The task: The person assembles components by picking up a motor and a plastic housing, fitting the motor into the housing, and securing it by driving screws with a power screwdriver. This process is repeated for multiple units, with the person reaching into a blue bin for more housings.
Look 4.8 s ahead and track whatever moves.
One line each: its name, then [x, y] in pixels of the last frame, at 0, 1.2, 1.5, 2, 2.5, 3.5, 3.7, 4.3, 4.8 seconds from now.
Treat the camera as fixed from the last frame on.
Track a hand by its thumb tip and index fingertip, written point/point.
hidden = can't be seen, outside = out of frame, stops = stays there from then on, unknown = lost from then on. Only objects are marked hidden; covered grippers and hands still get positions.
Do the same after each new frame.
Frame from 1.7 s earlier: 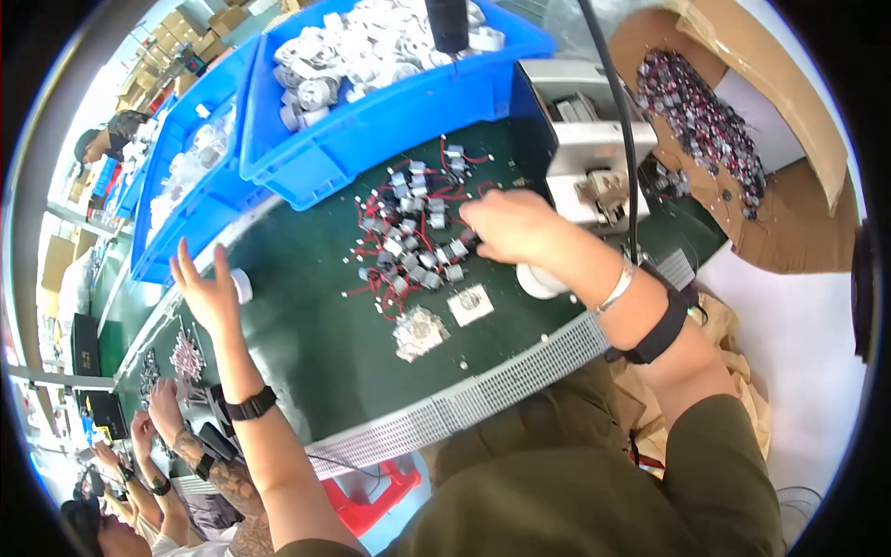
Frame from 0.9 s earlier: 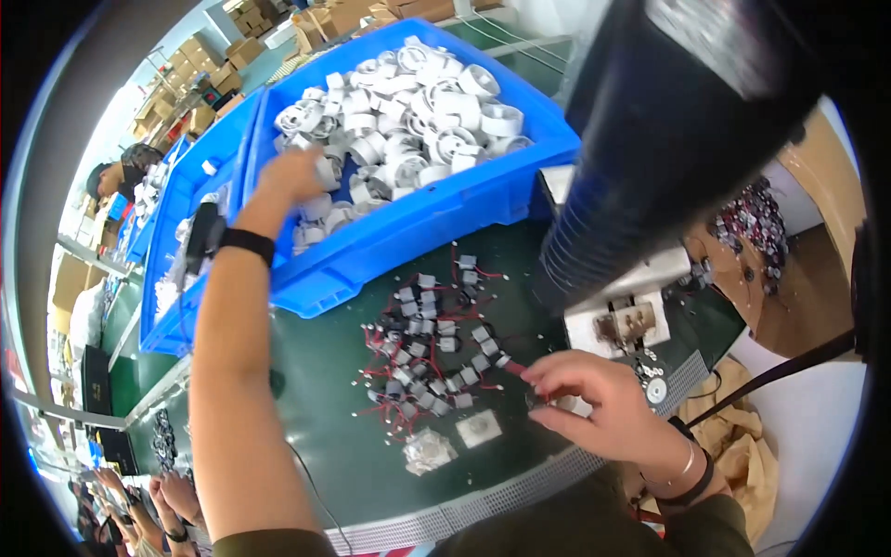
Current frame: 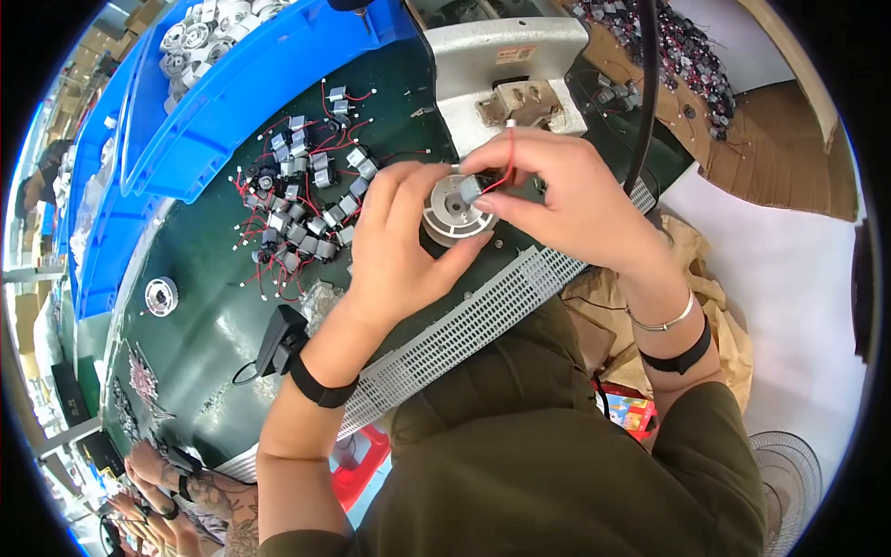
black power screwdriver: [351, 6] outside [579, 51] [595, 77] [591, 82] [590, 82] [589, 82] [623, 102] [556, 97]
round white plastic housing: [457, 210] [463, 196] [459, 199] [460, 200] [460, 200] [460, 201] [461, 200] [462, 197] [469, 196]
small gray motor with red wire: [471, 188] [465, 196] [457, 198] [457, 201] [458, 201] [459, 201] [459, 200] [460, 198] [467, 197]
left hand: [469, 234]/[443, 162] [464, 234]/[464, 196] stops

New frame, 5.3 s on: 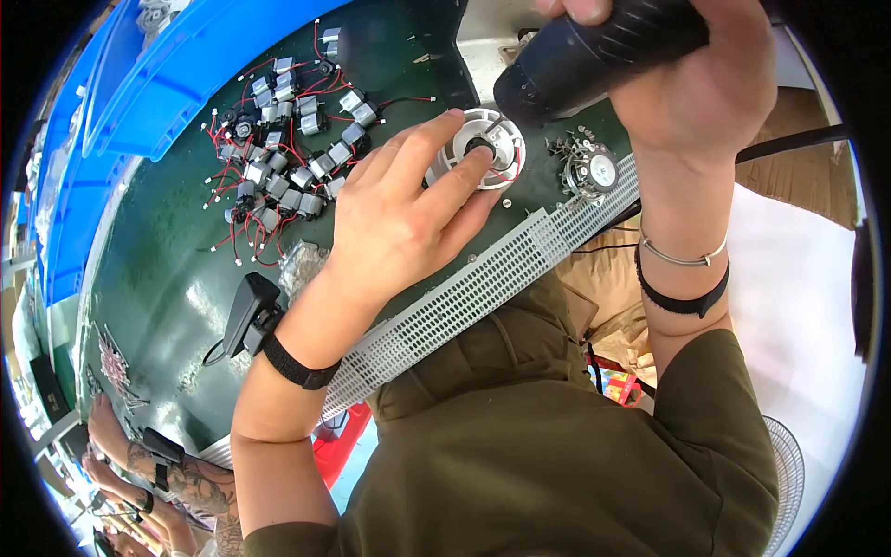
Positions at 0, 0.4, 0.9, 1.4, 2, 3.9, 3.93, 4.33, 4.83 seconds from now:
black power screwdriver: [599, 53] [619, 47] [610, 55] [597, 49] [591, 52] hidden hidden hidden hidden
round white plastic housing: [484, 148] [483, 152] [486, 156] [484, 147] [487, 147] [119, 275] stops
round white plastic housing: hidden hidden hidden hidden hidden [174, 19] [181, 25] outside [471, 152]
small gray motor with red wire: [480, 150] [482, 151] [486, 150] [483, 147] [484, 148] hidden hidden hidden [104, 283]
small gray motor with red wire: hidden hidden hidden hidden hidden [290, 87] [285, 103] [367, 208] [560, 71]
left hand: [484, 190]/[488, 156] [456, 159]/[456, 125] [464, 161]/[458, 150] [485, 197]/[485, 158] [485, 194]/[485, 157] [161, 26]/[171, 0] [168, 28]/[184, 4] outside [455, 134]/[440, 132]

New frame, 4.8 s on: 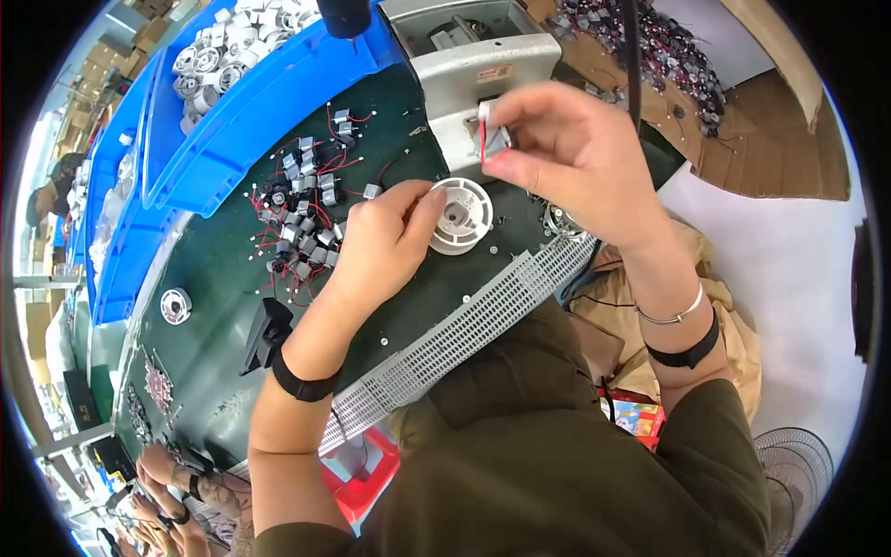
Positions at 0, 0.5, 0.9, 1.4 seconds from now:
small gray motor with red wire: [497, 141] [462, 214] [458, 213] hidden
left hand: [441, 199]/[434, 197] [465, 249]/[444, 176] [470, 247]/[466, 199] [449, 239]/[463, 211]
right hand: [497, 171]/[483, 124] [476, 223]/[456, 198] outside unknown

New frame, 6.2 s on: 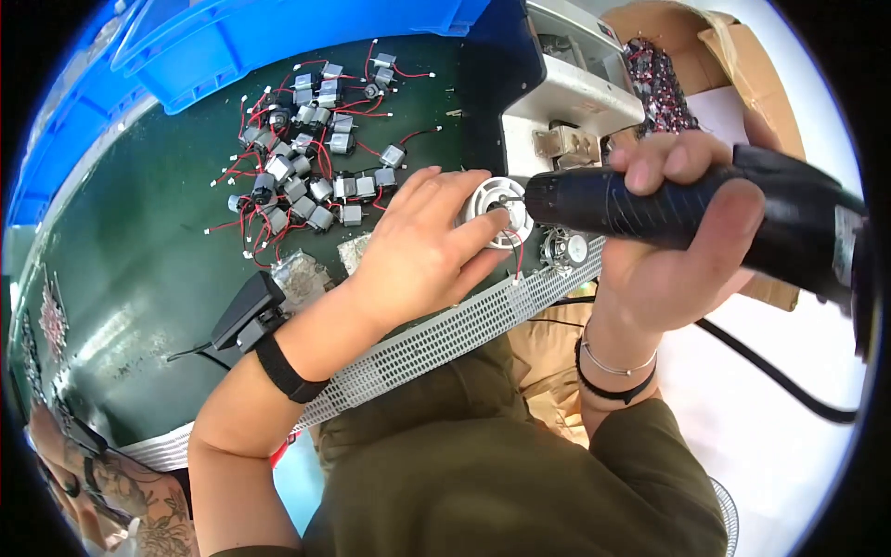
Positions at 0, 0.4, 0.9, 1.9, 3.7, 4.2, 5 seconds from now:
black power screwdriver: [682, 209] [678, 168] [686, 165] [708, 139] [681, 147] [683, 180] [645, 156]
right hand: [743, 177]/[735, 88] [712, 138]/[717, 73] [778, 154]/[732, 52] [750, 95]/[726, 81] [728, 97]/[724, 73] [775, 154]/[756, 105] [754, 107]/[711, 30]

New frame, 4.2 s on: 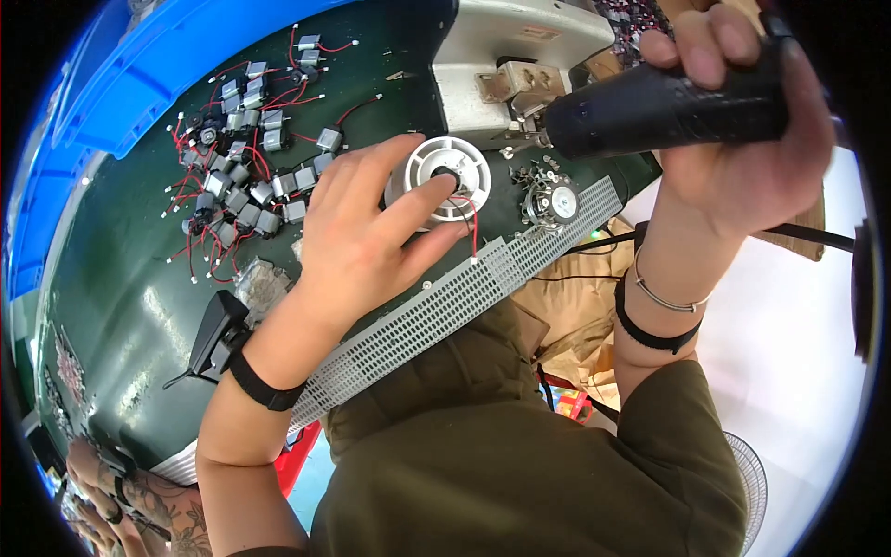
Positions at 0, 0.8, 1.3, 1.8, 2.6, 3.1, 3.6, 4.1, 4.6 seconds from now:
black power screwdriver: [668, 106] [608, 80] [603, 78] [590, 86] [778, 166] [647, 55] [641, 63] [503, 9] hidden
round white plastic housing: [448, 180] [456, 176] [462, 178] [466, 180] [81, 316] [40, 317] [87, 302] [79, 331] [79, 331]
small gray motor with red wire: [445, 180] [448, 179] [453, 179] [456, 180] hidden hidden hidden [79, 331] [79, 331]
left hand: [444, 226]/[443, 184] [453, 227]/[445, 189] [443, 229]/[444, 184] [451, 233]/[450, 185] [92, 329]/[79, 314] [39, 335]/[29, 300] [94, 313]/[69, 290] [330, 136]/[293, 129] [346, 213]/[350, 147]

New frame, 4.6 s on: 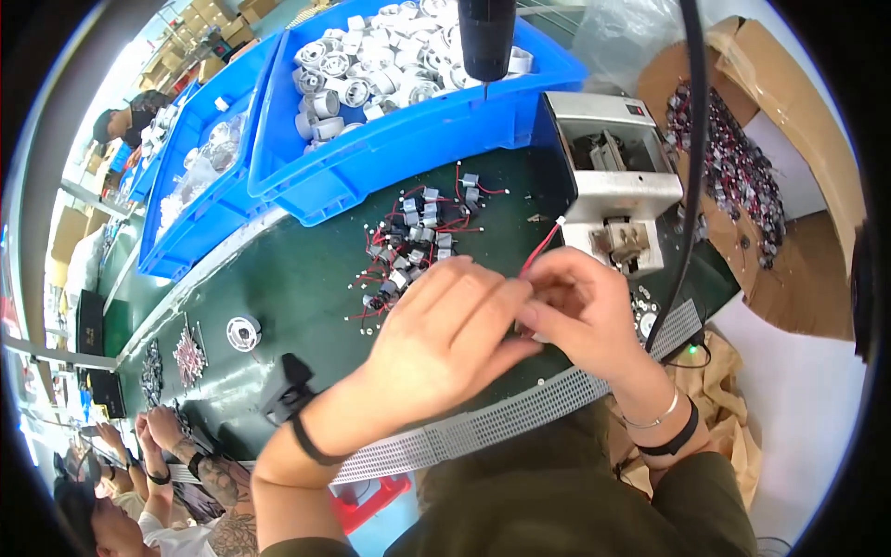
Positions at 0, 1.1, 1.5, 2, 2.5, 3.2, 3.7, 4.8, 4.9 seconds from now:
black power screwdriver: [486, 38] [486, 38] [486, 38] [486, 38] [601, 132] [680, 234] [703, 248] [653, 254] [653, 255]
small gray motor with red wire: [525, 313] [603, 253] [568, 305] [566, 304] [570, 307] [554, 309] [561, 307] stops
left hand: [509, 322]/[522, 290] [533, 313]/[538, 276] [559, 342]/[570, 280] [564, 340]/[556, 269] [557, 346]/[574, 301] [553, 342]/[561, 306] [560, 339]/[563, 307] [569, 339]/[567, 309] [568, 339]/[567, 310]
right hand: [518, 312]/[524, 280] [602, 275]/[608, 233] [583, 321]/[581, 296] [631, 135]/[629, 124] outside [720, 172]/[711, 130] [713, 230]/[720, 174] [705, 227]/[674, 216] [702, 226]/[670, 218]

